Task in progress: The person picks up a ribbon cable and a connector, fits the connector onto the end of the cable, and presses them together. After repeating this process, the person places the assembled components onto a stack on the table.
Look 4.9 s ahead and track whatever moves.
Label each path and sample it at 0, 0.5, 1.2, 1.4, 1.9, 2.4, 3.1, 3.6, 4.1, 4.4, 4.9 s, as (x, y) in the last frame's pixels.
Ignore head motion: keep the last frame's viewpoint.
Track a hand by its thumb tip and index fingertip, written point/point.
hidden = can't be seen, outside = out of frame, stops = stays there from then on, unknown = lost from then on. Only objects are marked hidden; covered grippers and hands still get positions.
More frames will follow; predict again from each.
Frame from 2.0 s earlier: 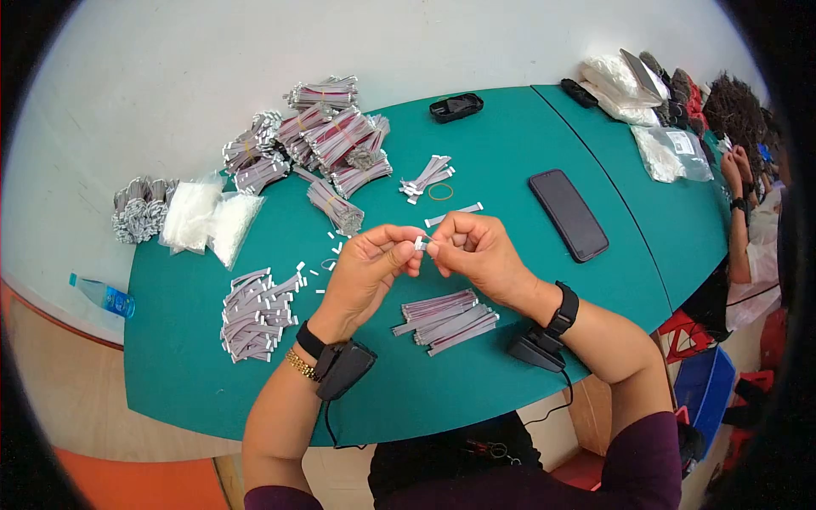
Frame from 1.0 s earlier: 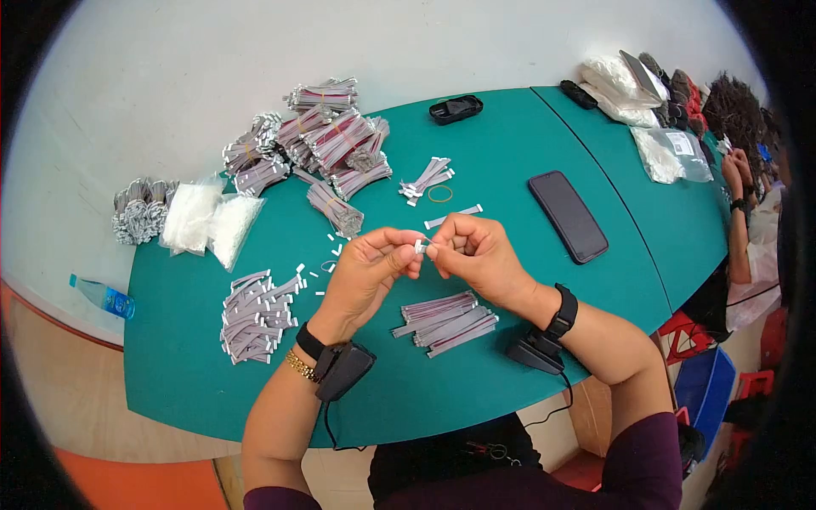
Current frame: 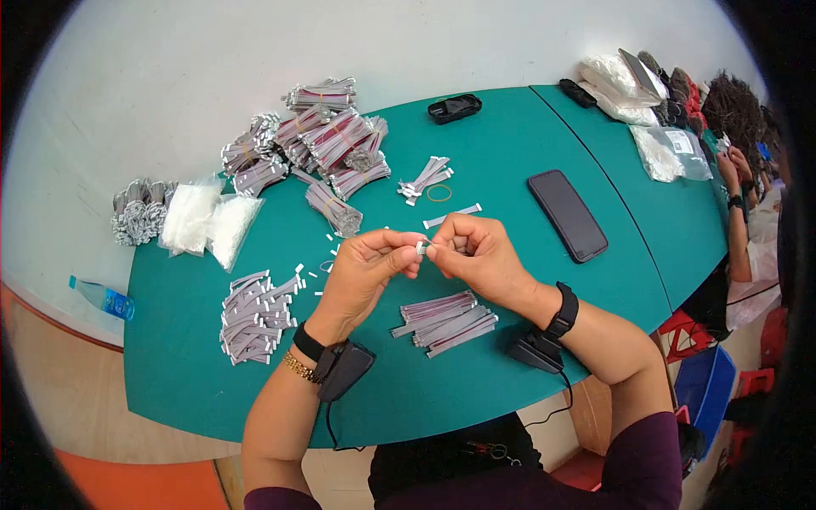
right hand: (430, 251)/(440, 255) (430, 249)/(446, 256) (428, 251)/(443, 256) (428, 251)/(445, 257) (428, 249)/(442, 255) (425, 252)/(433, 259) (426, 258)/(429, 269) (430, 246)/(430, 259) (426, 253)/(424, 260) stops

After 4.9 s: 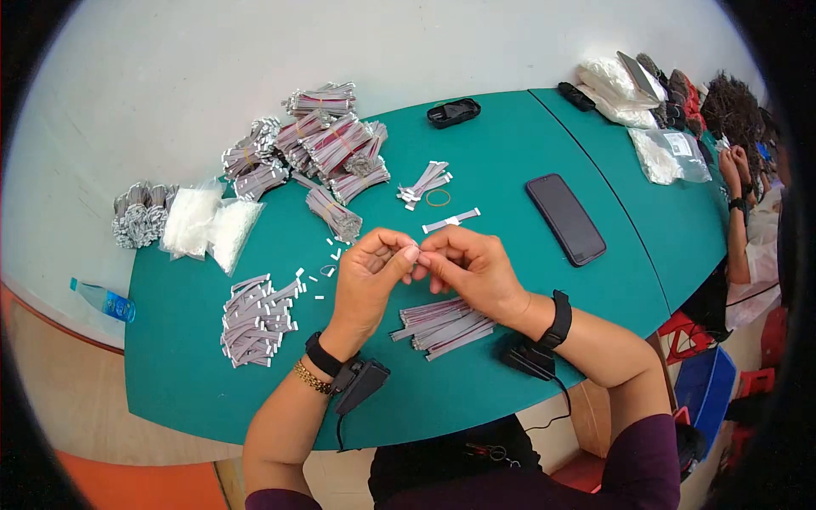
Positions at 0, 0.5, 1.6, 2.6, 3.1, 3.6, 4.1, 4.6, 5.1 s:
left hand: (413, 249)/(413, 247) (415, 252)/(414, 249) (414, 251)/(419, 248) (409, 245)/(420, 245) (411, 247)/(415, 264) stops
right hand: (424, 258)/(423, 260) (430, 255)/(429, 256) (428, 254)/(430, 258) (430, 249)/(431, 255) (428, 256)/(431, 263) (426, 259)/(430, 267) (426, 259)/(429, 267) (428, 264)/(437, 268) (427, 264)/(437, 268)

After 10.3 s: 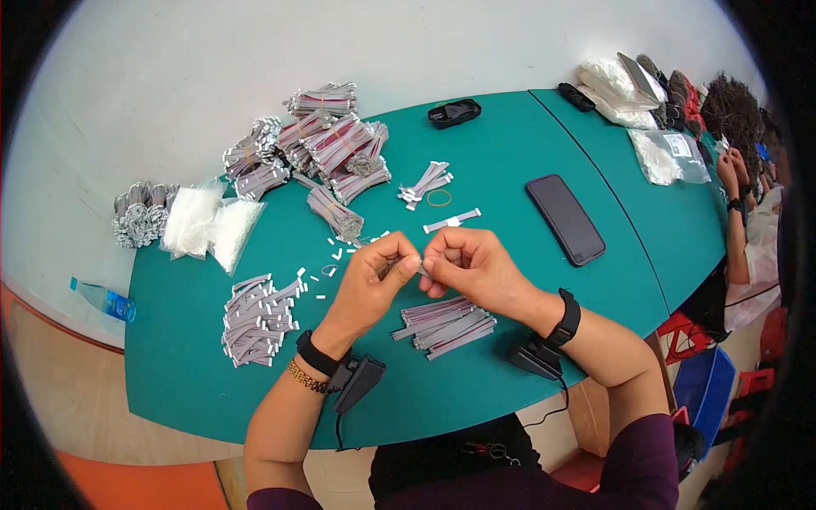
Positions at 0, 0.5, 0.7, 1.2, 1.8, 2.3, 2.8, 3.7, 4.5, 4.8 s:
left hand: (420, 257)/(411, 270) (411, 249)/(406, 264) (413, 249)/(410, 266) (417, 249)/(416, 254) (416, 252)/(412, 251) (413, 245)/(420, 259) (411, 247)/(409, 266) stops
right hand: (427, 260)/(430, 270) (426, 263)/(430, 257) (427, 260)/(431, 257) (430, 255)/(434, 252) (427, 259)/(430, 254) (432, 256)/(438, 249) (428, 266)/(437, 261) stops

